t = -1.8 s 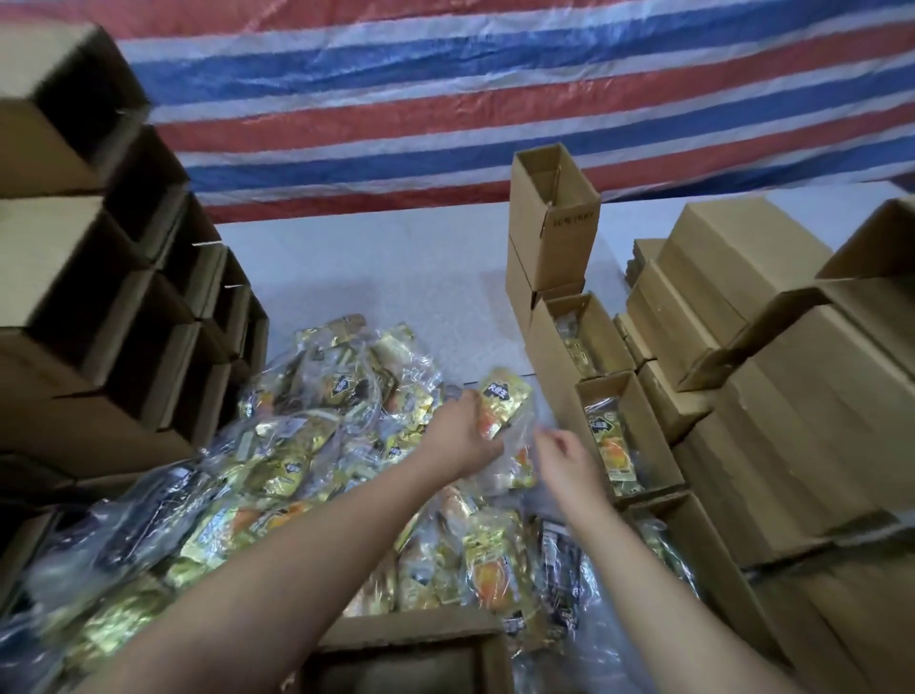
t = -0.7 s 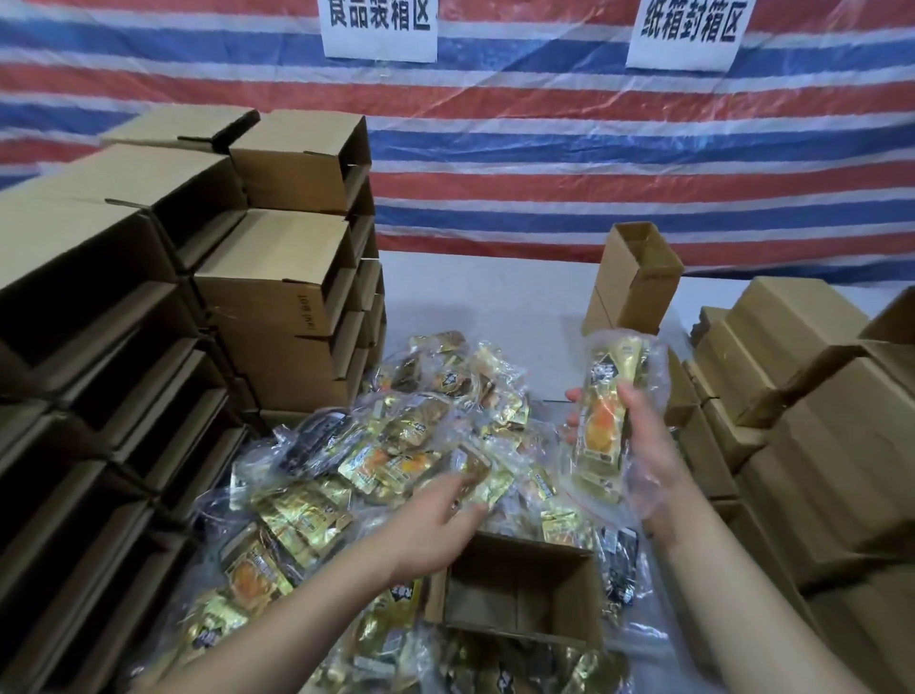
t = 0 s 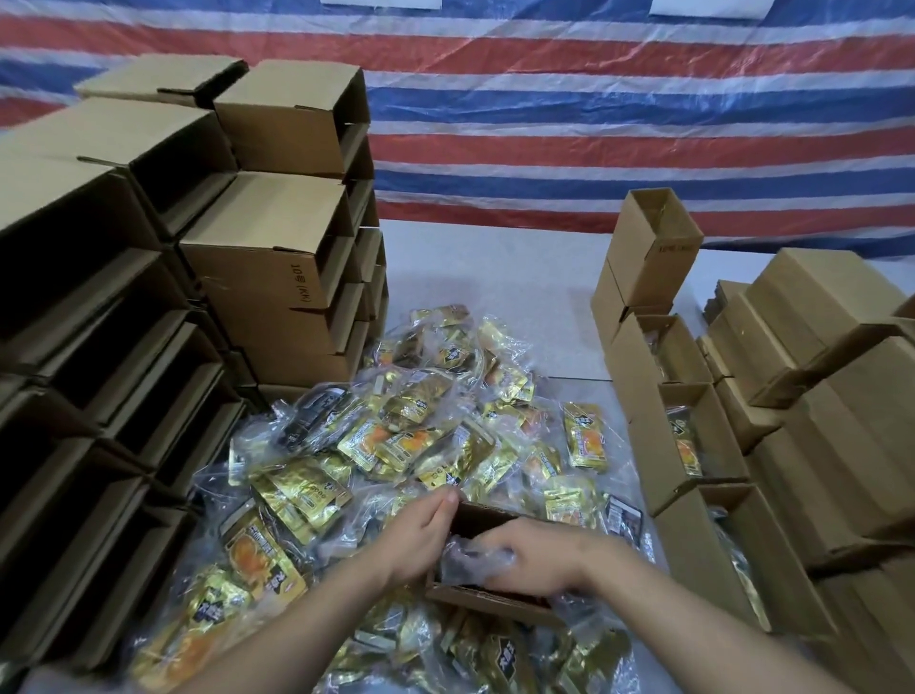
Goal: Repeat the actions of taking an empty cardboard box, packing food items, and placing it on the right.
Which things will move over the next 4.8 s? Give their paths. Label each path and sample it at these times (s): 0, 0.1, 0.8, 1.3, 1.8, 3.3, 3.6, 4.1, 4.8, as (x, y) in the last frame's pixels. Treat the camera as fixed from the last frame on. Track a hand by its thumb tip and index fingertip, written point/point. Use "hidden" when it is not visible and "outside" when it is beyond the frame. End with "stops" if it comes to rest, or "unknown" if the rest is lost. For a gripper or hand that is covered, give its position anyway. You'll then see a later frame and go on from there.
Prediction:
small open cardboard box: (500, 565) (501, 566) (512, 562) (515, 559) (512, 561) (529, 553) stops
clear bag of gold snack packets: (483, 567) (477, 566) (475, 569) (480, 566) (505, 571) (505, 571) hidden hidden hidden
clear bag of gold snack packets: (415, 401) (415, 401) (415, 401) (415, 401) (415, 401) (432, 387) (466, 312) (550, 225) (608, 324)
left hand: (456, 492)/(460, 521) (453, 491)/(461, 516) (457, 490)/(461, 516) (461, 489)/(465, 516) (458, 489)/(468, 513) (439, 415)/(422, 384) (473, 327)/(455, 304) (578, 232)/(536, 194) (614, 245)/(616, 213)
right hand: (468, 580)/(479, 579) (448, 576)/(466, 579) (478, 576)/(495, 598) (496, 546)/(498, 570) (500, 486)/(504, 509) (561, 434)/(571, 475) (548, 359)/(528, 380) (560, 183)/(494, 212) (586, 283)/(552, 272)

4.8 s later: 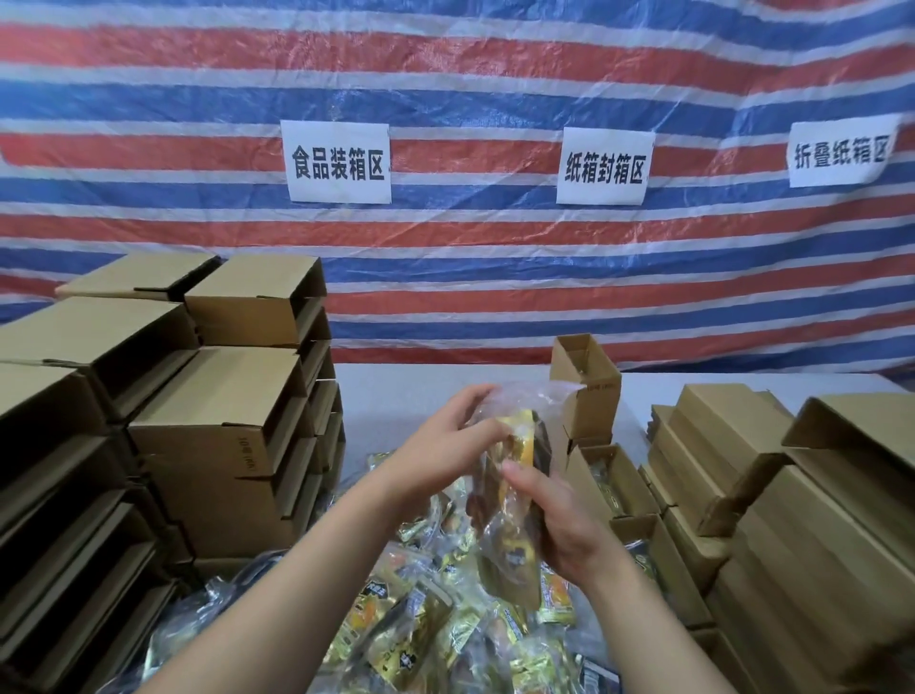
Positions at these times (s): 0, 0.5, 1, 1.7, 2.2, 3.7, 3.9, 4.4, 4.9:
small open cardboard box: outside outside outside outside outside outside outside (506, 622) (576, 514)
clear bag of gold snack packets: (518, 494) (535, 522) (520, 664) outside outside (639, 426) stops
left hand: (511, 425)/(515, 392) (532, 451)/(537, 460) outside/(441, 670) outside outside outside (430, 683)/(439, 693) (452, 567)/(454, 564) (564, 458)/(518, 475)
right hand: (489, 463)/(471, 441) (508, 501)/(496, 463) outside/(465, 625) outside outside outside outside (543, 594)/(531, 589) (611, 503)/(606, 502)

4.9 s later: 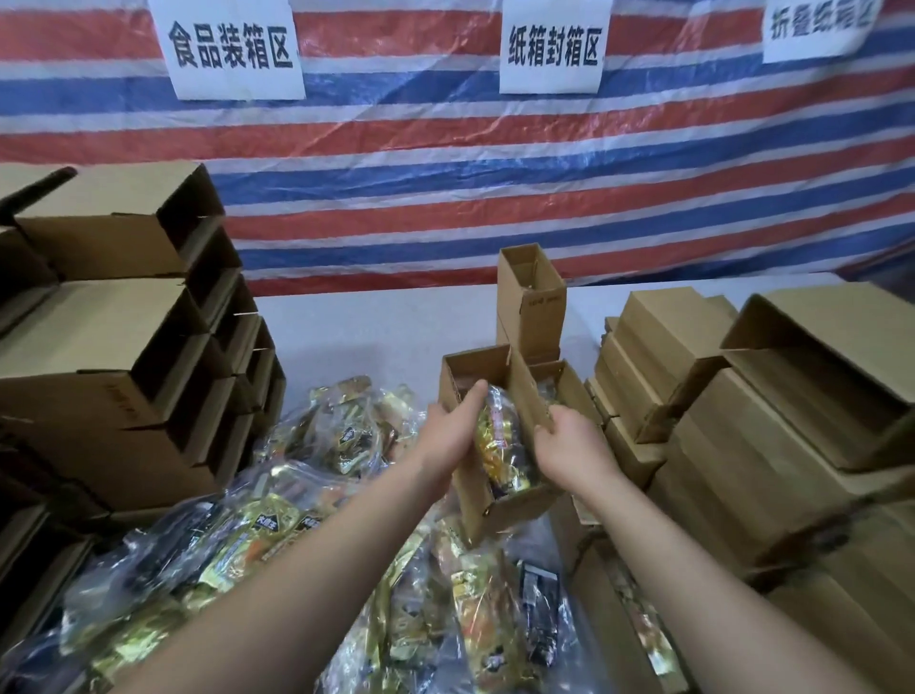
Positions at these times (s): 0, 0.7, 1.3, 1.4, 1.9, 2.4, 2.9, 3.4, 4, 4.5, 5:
small open cardboard box: (500, 436) (579, 351) (576, 356) stops
left hand: (484, 380)/(444, 401) (585, 340)/(571, 345) (571, 342)/(577, 351) (567, 343)/(576, 352) (582, 333)/(544, 344) (524, 325)/(515, 345) (339, 395)/(353, 416) (174, 507)/(180, 529) outside outside outside
right hand: (538, 422)/(535, 421) (619, 339)/(617, 324) (615, 342)/(612, 323) (614, 342)/(610, 326) (607, 332)/(614, 327) (580, 316)/(587, 307) (403, 380)/(398, 376) (230, 490)/(216, 486) outside outside outside

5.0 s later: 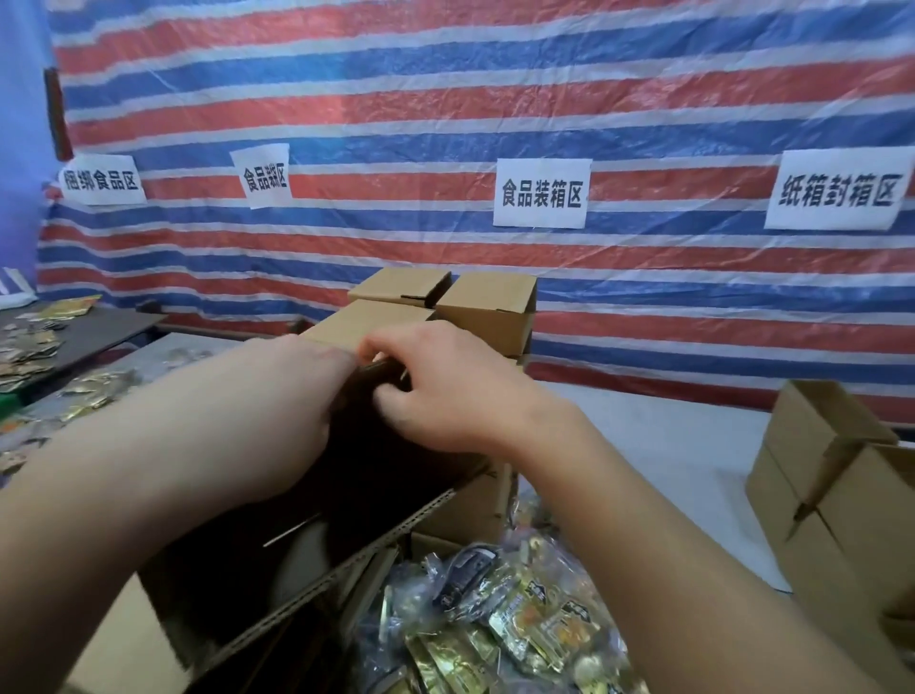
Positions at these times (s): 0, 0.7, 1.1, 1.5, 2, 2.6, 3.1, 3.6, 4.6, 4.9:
small open cardboard box: (300, 522) (720, 648) outside outside outside outside outside outside outside outside
clear bag of gold snack packets: hidden hidden hidden outside outside outside outside outside outside (840, 652)
left hand: (342, 369)/(366, 358) (667, 556)/(647, 564) outside outside (691, 686)/outside (708, 665)/(684, 664) outside outside outside outside/(855, 615)
right hand: (373, 383)/(351, 364) (770, 574)/(784, 595) outside outside outside outside/(759, 680) outside/(758, 661) (760, 674)/(751, 649) (791, 596)/(782, 612) (914, 556)/(798, 559)

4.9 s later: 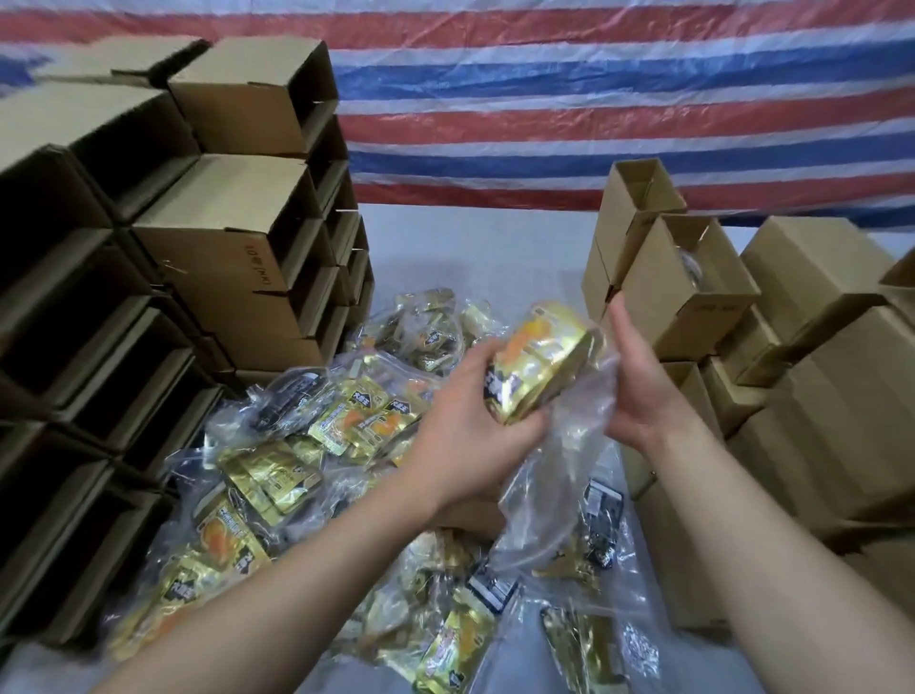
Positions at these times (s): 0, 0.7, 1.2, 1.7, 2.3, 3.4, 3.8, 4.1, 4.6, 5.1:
small open cardboard box: (479, 508) (479, 508) (479, 508) (483, 472) (486, 465) (484, 468) (489, 473) (496, 472) stops
clear bag of gold snack packets: (546, 386) (544, 306) (577, 342) (473, 453) (464, 482) (465, 480) (466, 477) (483, 475) stops
clear bag of gold snack packets: (586, 651) (586, 651) (586, 651) (586, 651) (586, 651) (586, 651) (586, 651) (586, 651) (586, 651) (612, 679)
left hand: (549, 412)/(533, 349) (554, 300)/(559, 306) (478, 340)/(459, 307) (432, 414)/(439, 410) (439, 416)/(446, 423) (433, 415)/(444, 413) (442, 413)/(447, 407) (452, 417)/(451, 404) (586, 495)/(566, 502) (593, 657)/(616, 665)
right hand: (610, 292)/(525, 316) (541, 271)/(498, 285) (554, 319)/(533, 323) (465, 469)/(449, 446) (459, 503)/(450, 464) (480, 479)/(491, 486) (469, 468)/(482, 495) (526, 404)/(517, 391) (550, 406)/(548, 385) (578, 423)/(568, 406)

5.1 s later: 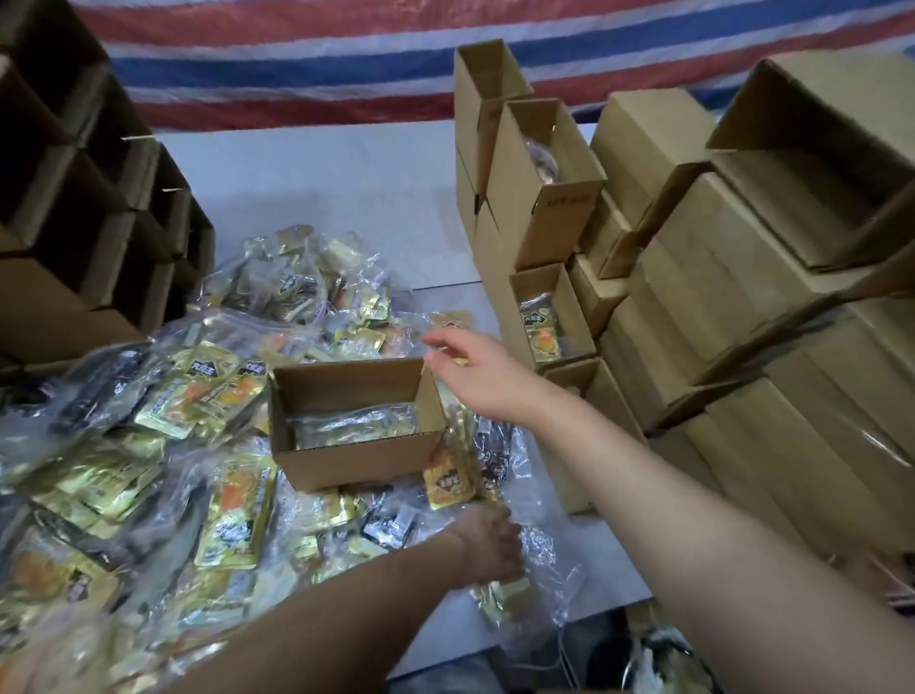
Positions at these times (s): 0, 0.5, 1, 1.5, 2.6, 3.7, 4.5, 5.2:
small open cardboard box: (356, 422) (356, 422) (356, 422) (356, 422) (349, 428) (346, 423) (351, 424) (371, 325)
clear bag of gold snack packets: (508, 580) (490, 568) (428, 360) (280, 193) (319, 398) (312, 430) (349, 424) (349, 424)
left hand: (488, 566)/(511, 566) (469, 578)/(481, 558) (449, 406)/(441, 345) (321, 126)/(256, 105) (274, 371)/(285, 362) (272, 379)/(280, 368) (272, 377)/(282, 369) (340, 299)/(316, 308)
right hand: (424, 349)/(419, 333) (412, 350)/(401, 349) (417, 194)/(387, 226) (244, 195)/(260, 105) (333, 418)/(309, 394) (314, 419)/(320, 445) (356, 371)/(348, 336) (419, 300)/(414, 302)

